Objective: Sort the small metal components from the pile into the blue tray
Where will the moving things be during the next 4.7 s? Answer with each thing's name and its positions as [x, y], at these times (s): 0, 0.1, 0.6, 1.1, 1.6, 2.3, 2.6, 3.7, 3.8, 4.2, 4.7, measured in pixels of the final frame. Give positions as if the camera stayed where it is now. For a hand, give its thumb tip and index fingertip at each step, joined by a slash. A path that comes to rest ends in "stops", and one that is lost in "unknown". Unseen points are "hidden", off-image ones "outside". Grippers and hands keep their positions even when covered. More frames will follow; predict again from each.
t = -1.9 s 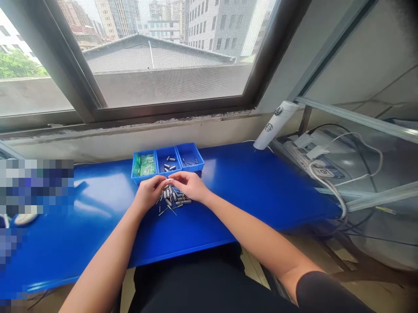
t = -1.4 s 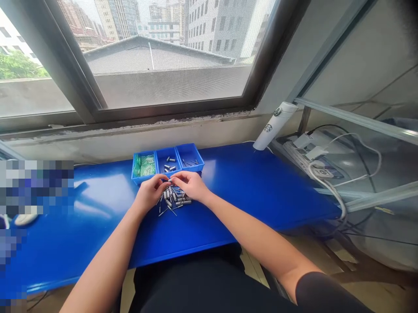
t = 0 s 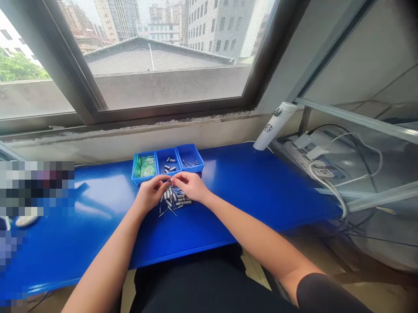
right hand: [171, 180]/[170, 181] [172, 181]/[170, 180] [173, 180]/[169, 178] [173, 181]/[169, 181] [172, 182]/[171, 187] [173, 182]/[171, 180] [172, 180]/[172, 178] [173, 191]/[169, 188] [172, 192]/[169, 188] [172, 195]/[169, 190] [173, 199]/[169, 190]

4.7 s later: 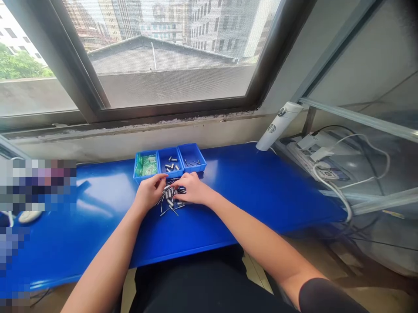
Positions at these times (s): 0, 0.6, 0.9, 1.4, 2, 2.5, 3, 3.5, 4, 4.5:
small silver metal cylinder: [175, 192] [174, 181] [175, 180] [173, 180] [171, 180] [173, 179] stops
left hand: [165, 180]/[168, 178] [171, 185]/[172, 180] [174, 186]/[173, 182] [171, 184]/[172, 180] stops
right hand: [174, 199]/[170, 190] [173, 188]/[172, 178] [172, 185]/[175, 175] [172, 183]/[174, 177] [172, 183]/[172, 179] [172, 181]/[172, 178] stops

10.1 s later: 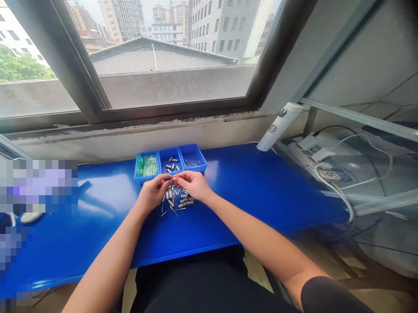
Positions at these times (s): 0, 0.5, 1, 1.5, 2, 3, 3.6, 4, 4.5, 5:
left hand: [171, 183]/[172, 178] [170, 183]/[172, 178] [172, 184]/[173, 178] [172, 183]/[172, 178] [170, 182]/[171, 183] [163, 178]/[164, 168] [165, 180]/[169, 173] [165, 180]/[169, 173] [160, 177]/[164, 172] [162, 179]/[166, 175]
right hand: [173, 179]/[173, 179] [173, 181]/[173, 178] [173, 180]/[173, 179] [173, 180]/[173, 178] [172, 183]/[172, 180] [176, 178]/[176, 176] [177, 177]/[176, 164] [175, 189]/[171, 187] [171, 196]/[169, 193] [170, 198]/[168, 195]

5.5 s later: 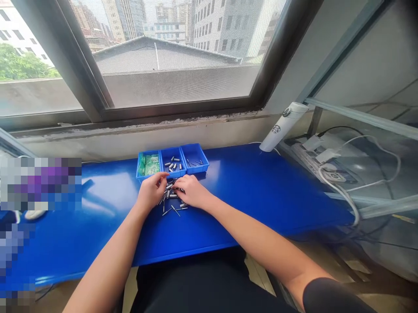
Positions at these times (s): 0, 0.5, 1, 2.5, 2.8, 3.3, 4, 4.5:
small silver metal cylinder: hidden [174, 188] [173, 181] stops
left hand: [165, 179]/[169, 176] [165, 179]/[169, 177] [169, 182]/[172, 178] stops
right hand: [174, 192]/[171, 191] [173, 193]/[171, 189] [175, 184]/[174, 180] [174, 180]/[174, 178] [175, 178]/[175, 179] [174, 180]/[174, 178] stops

